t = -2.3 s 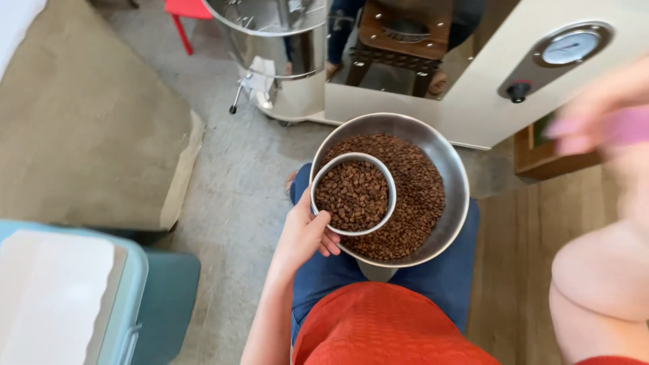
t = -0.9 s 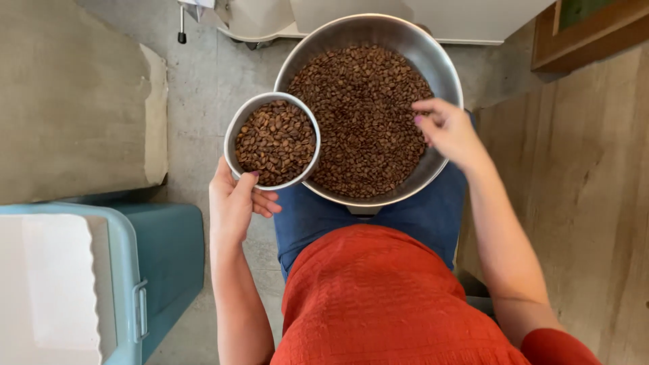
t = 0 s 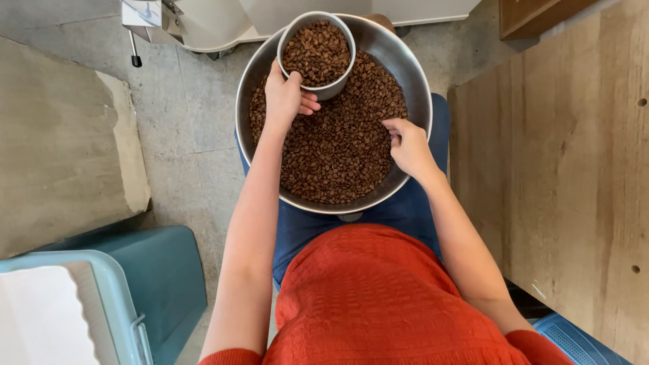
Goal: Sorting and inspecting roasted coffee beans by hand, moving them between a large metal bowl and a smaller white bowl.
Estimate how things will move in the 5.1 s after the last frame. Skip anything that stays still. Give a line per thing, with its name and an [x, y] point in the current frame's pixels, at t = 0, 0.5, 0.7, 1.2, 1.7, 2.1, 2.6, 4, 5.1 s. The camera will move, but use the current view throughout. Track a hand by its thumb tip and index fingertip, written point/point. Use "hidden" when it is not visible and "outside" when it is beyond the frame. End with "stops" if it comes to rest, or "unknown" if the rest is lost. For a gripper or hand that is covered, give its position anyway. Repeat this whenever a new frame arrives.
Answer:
left hand: [293, 79]/[293, 59] [283, 128]/[283, 115] [280, 160]/[286, 148] [291, 161]/[294, 152] [288, 161]/[295, 152] [286, 161]/[294, 152] [274, 157]/[281, 144] [268, 149]/[272, 131] [308, 158]/[309, 138]
right hand: [395, 138]/[383, 122] [377, 144]/[368, 135] [346, 162]/[340, 156] [348, 152]/[344, 151] [339, 168]/[331, 154] [339, 164]/[333, 156] [339, 137]/[332, 133] [284, 137]/[277, 132] [323, 151]/[316, 147]

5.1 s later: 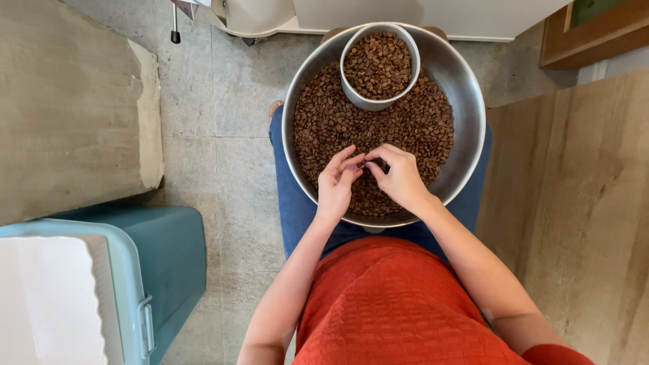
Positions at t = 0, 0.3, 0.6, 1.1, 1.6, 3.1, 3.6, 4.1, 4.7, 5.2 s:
left hand: [353, 166]/[356, 146] [344, 170]/[347, 148] [315, 164]/[318, 143] [317, 140]/[313, 129] [315, 141]/[315, 129] [368, 115]/[350, 131] [353, 127]/[358, 138] stops
right hand: [370, 162]/[364, 157] [377, 157]/[373, 156] [391, 109]/[382, 107] [344, 144]/[335, 139] [340, 142]/[333, 140] [378, 133]/[373, 128] [385, 143]/[375, 134] [384, 146]/[375, 136] [380, 156]/[375, 148] [384, 164]/[377, 152]

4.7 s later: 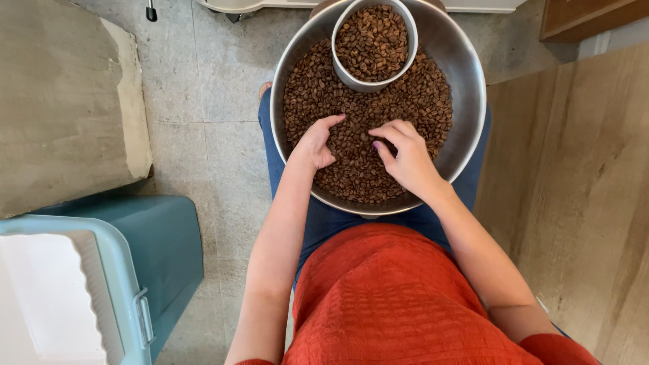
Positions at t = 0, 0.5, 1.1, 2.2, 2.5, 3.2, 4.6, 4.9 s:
left hand: [350, 113]/[355, 124] [348, 113]/[356, 125] [348, 114]/[355, 125] [371, 98]/[353, 119] [348, 111]/[351, 128] [346, 115]/[354, 130] stops
right hand: [376, 143]/[370, 134] [380, 150]/[373, 138] [378, 148]/[374, 142] [386, 119]/[396, 122] [390, 123]/[388, 118] [382, 148]/[380, 138] [388, 118]/[376, 113] [375, 133]/[369, 127]

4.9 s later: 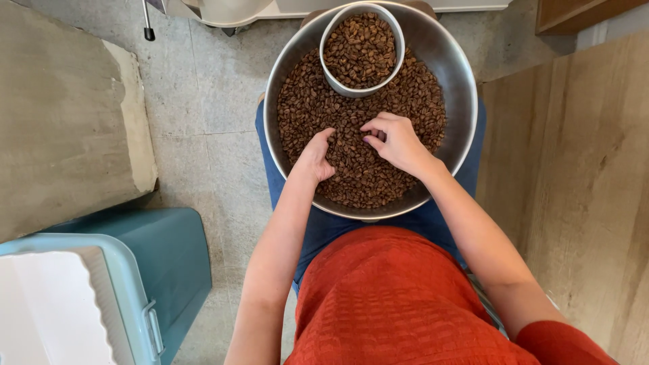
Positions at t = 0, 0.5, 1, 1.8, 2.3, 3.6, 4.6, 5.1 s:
left hand: [339, 125]/[347, 138] [339, 121]/[349, 137] [341, 127]/[352, 134] [342, 125]/[353, 133] [326, 121]/[331, 117] [337, 121]/[350, 136] [336, 122]/[348, 134] [347, 124]/[355, 131]
right hand: [368, 137]/[361, 132] [372, 121]/[364, 121] [384, 102]/[371, 92] [370, 133]/[361, 129] [395, 130]/[389, 121] [385, 123]/[378, 123] [377, 128]/[369, 116] [377, 137]/[371, 121]

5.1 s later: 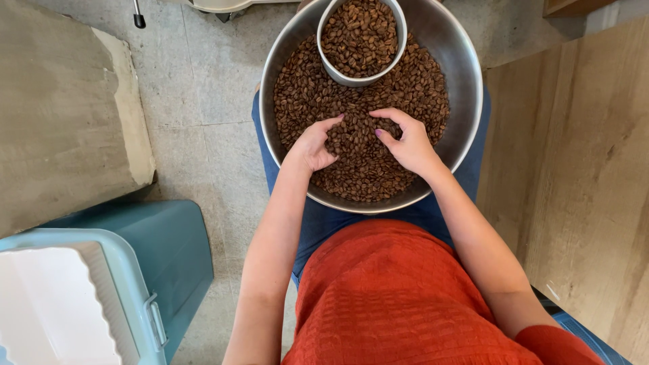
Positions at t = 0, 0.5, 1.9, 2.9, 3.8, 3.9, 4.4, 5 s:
left hand: [346, 115]/[355, 123] [344, 114]/[355, 123] [319, 105]/[319, 112] [335, 99]/[338, 115] [318, 130]/[325, 115] [319, 132]/[326, 116] [300, 140]/[299, 123] [283, 137]/[282, 115]
right hand: [378, 129]/[371, 112] [342, 145]/[339, 138] [394, 87]/[387, 82] [384, 95]/[360, 103] [417, 119]/[407, 111] [424, 124]/[414, 114] [398, 138]/[386, 130] [430, 93]/[431, 90]

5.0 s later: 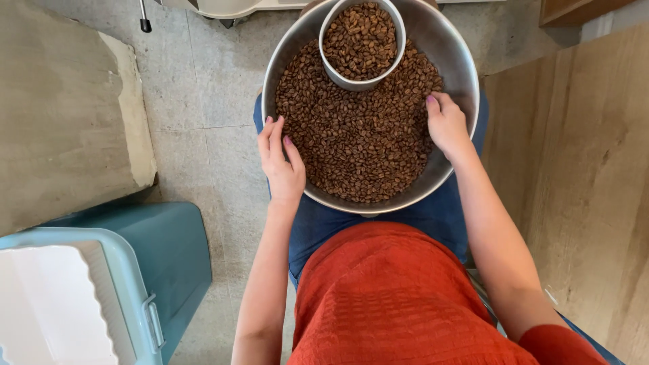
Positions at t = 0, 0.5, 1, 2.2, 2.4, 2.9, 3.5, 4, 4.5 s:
right hand: [428, 97]/[428, 95] [389, 105]/[388, 115] [365, 119]/[356, 130] [358, 140]/[351, 129] [352, 150]/[345, 140] [349, 150]/[345, 142] [369, 125]/[367, 128] [402, 50]/[395, 31] [405, 98]/[408, 104]

